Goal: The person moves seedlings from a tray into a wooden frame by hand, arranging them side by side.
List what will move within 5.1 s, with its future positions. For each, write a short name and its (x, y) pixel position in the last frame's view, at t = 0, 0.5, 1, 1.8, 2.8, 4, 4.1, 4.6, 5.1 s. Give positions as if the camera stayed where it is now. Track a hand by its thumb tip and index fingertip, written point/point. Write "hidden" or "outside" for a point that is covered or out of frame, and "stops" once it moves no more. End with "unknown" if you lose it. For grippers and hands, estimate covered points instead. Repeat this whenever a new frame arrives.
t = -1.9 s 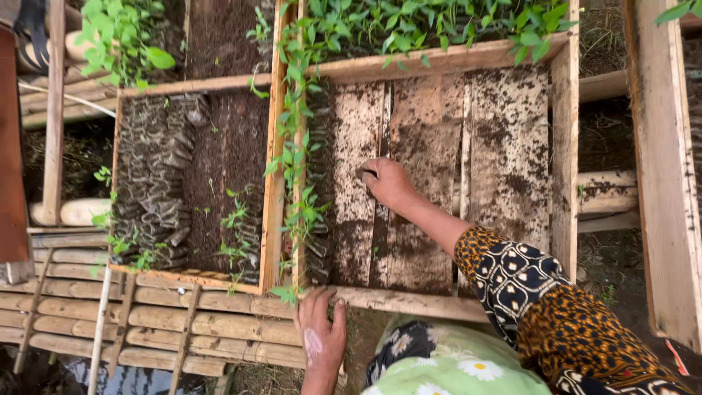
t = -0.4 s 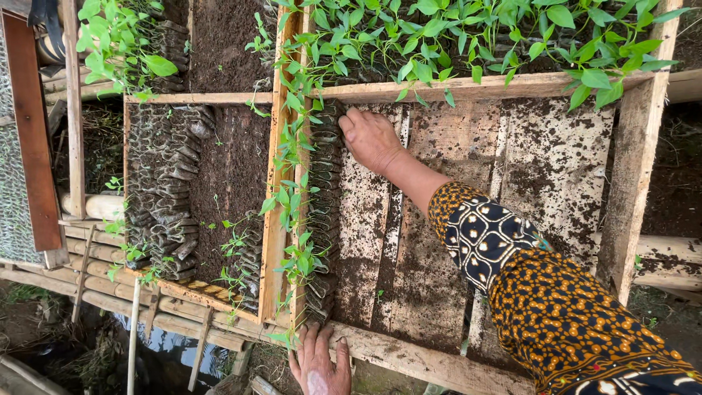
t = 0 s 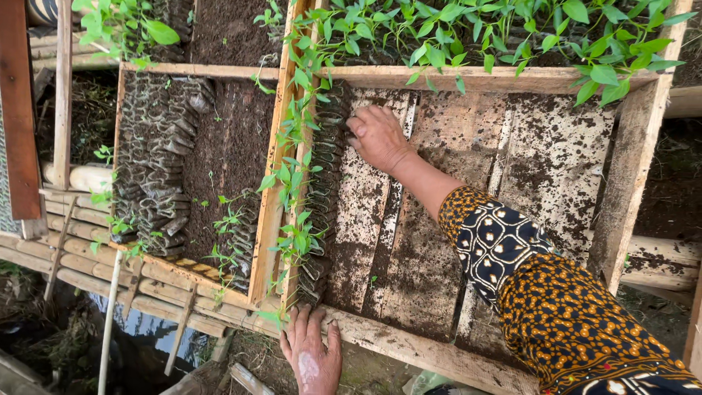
left hand: (333, 325)/(325, 311) (335, 324)/(327, 309) (337, 324)/(328, 310) (336, 326)/(328, 312) (338, 326)/(330, 315) (334, 328)/(327, 313) (330, 328)/(325, 313) (326, 317)/(325, 300) (310, 321)/(312, 306)
right hand: (349, 141)/(357, 134) (349, 155)/(356, 149) (346, 166)/(351, 155) (344, 186)/(350, 177) (342, 218)/(344, 217) (336, 253)/(341, 247) (331, 269)/(334, 262) (308, 286)/(307, 264) (321, 261)/(320, 234)

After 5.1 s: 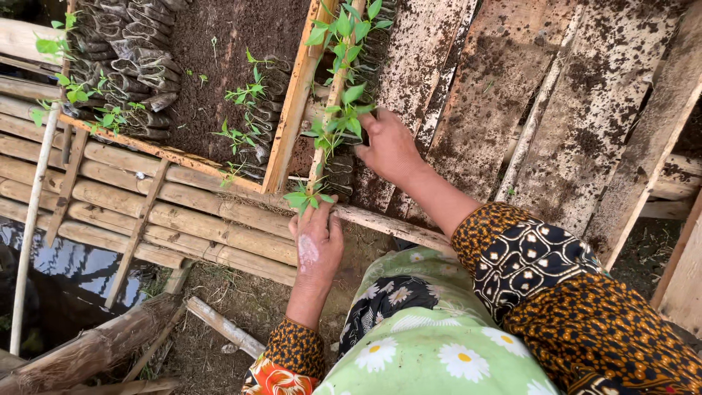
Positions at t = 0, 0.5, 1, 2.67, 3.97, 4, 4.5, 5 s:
left hand: (334, 214)/(337, 200) (338, 212)/(339, 194) (336, 223)/(338, 203) (523, 280)/(548, 277) (570, 248)/(586, 230) (589, 252)/(604, 233) outside outside
right hand: (357, 147)/(359, 117) (365, 153)/(360, 122) (365, 117)/(365, 76) unknown

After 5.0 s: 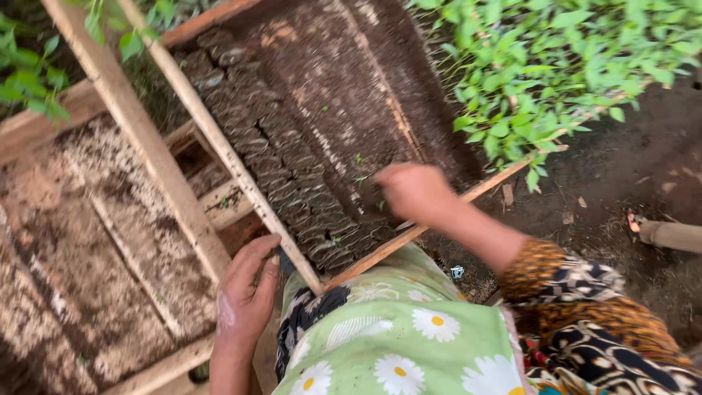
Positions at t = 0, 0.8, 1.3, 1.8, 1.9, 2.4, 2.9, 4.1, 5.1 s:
left hand: (274, 261)/(278, 237) (278, 232)/(286, 217) unknown
right hand: (398, 195)/(388, 193) (426, 110)/(409, 102) (416, 55)/(418, 55) (408, 62)/(410, 66) (414, 71)/(417, 64) (366, 175)/(361, 178) (345, 192)/(348, 155) (414, 97)/(402, 70) (420, 61)/(415, 53)

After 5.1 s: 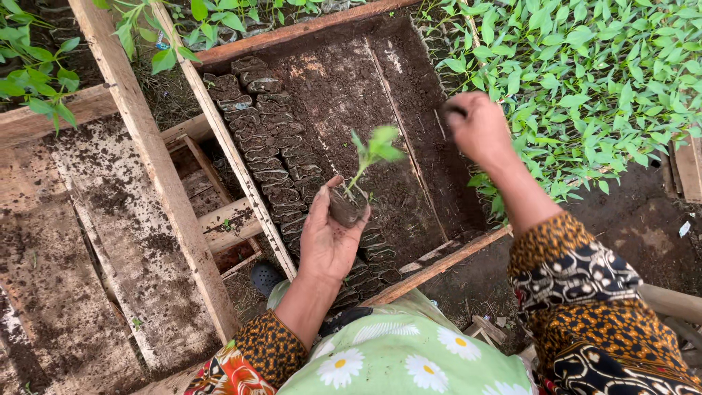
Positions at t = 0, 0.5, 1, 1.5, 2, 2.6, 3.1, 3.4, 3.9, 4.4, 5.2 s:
bunch of seedlings in soil bags: (349, 200) (351, 192) (349, 195) (269, 230) (279, 234) (293, 233) (317, 226) (275, 255) (139, 324) outside outside
left hand: (324, 189)/(336, 182) (336, 176)/(356, 177) (330, 183)/(336, 191) (248, 215)/(275, 202) (258, 225)/(285, 217) (272, 229)/(287, 214) (292, 218)/(309, 206) (257, 241)/(269, 227) (119, 330)/(128, 308) outside outside
right hand: (447, 120)/(443, 111) (450, 119)/(452, 113) (430, 122)/(426, 113) (430, 123)/(426, 117) (402, 188)/(390, 177) (445, 95)/(455, 78) (364, 198)/(356, 173) (290, 229)/(284, 205) (152, 363)/(155, 294) outside outside

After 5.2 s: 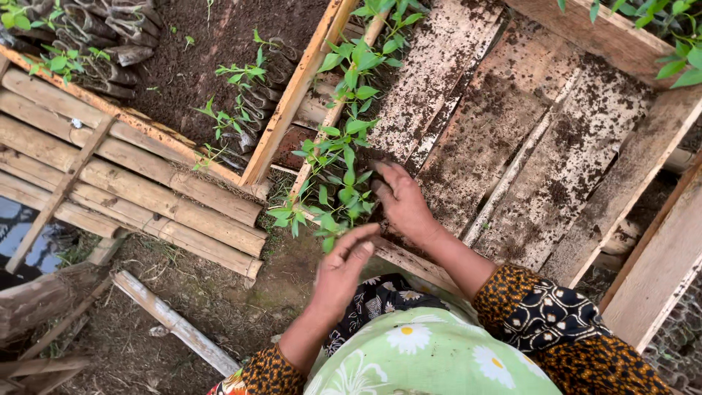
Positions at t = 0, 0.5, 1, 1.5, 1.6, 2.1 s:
left hand: (369, 246)/(375, 227) (357, 217)/(361, 196) (527, 258)/(524, 246) (687, 334)/(688, 320) outside/(699, 324) outside
right hand: (377, 187)/(368, 169) (381, 227)/(376, 207) (686, 244)/(679, 237) outside outside outside

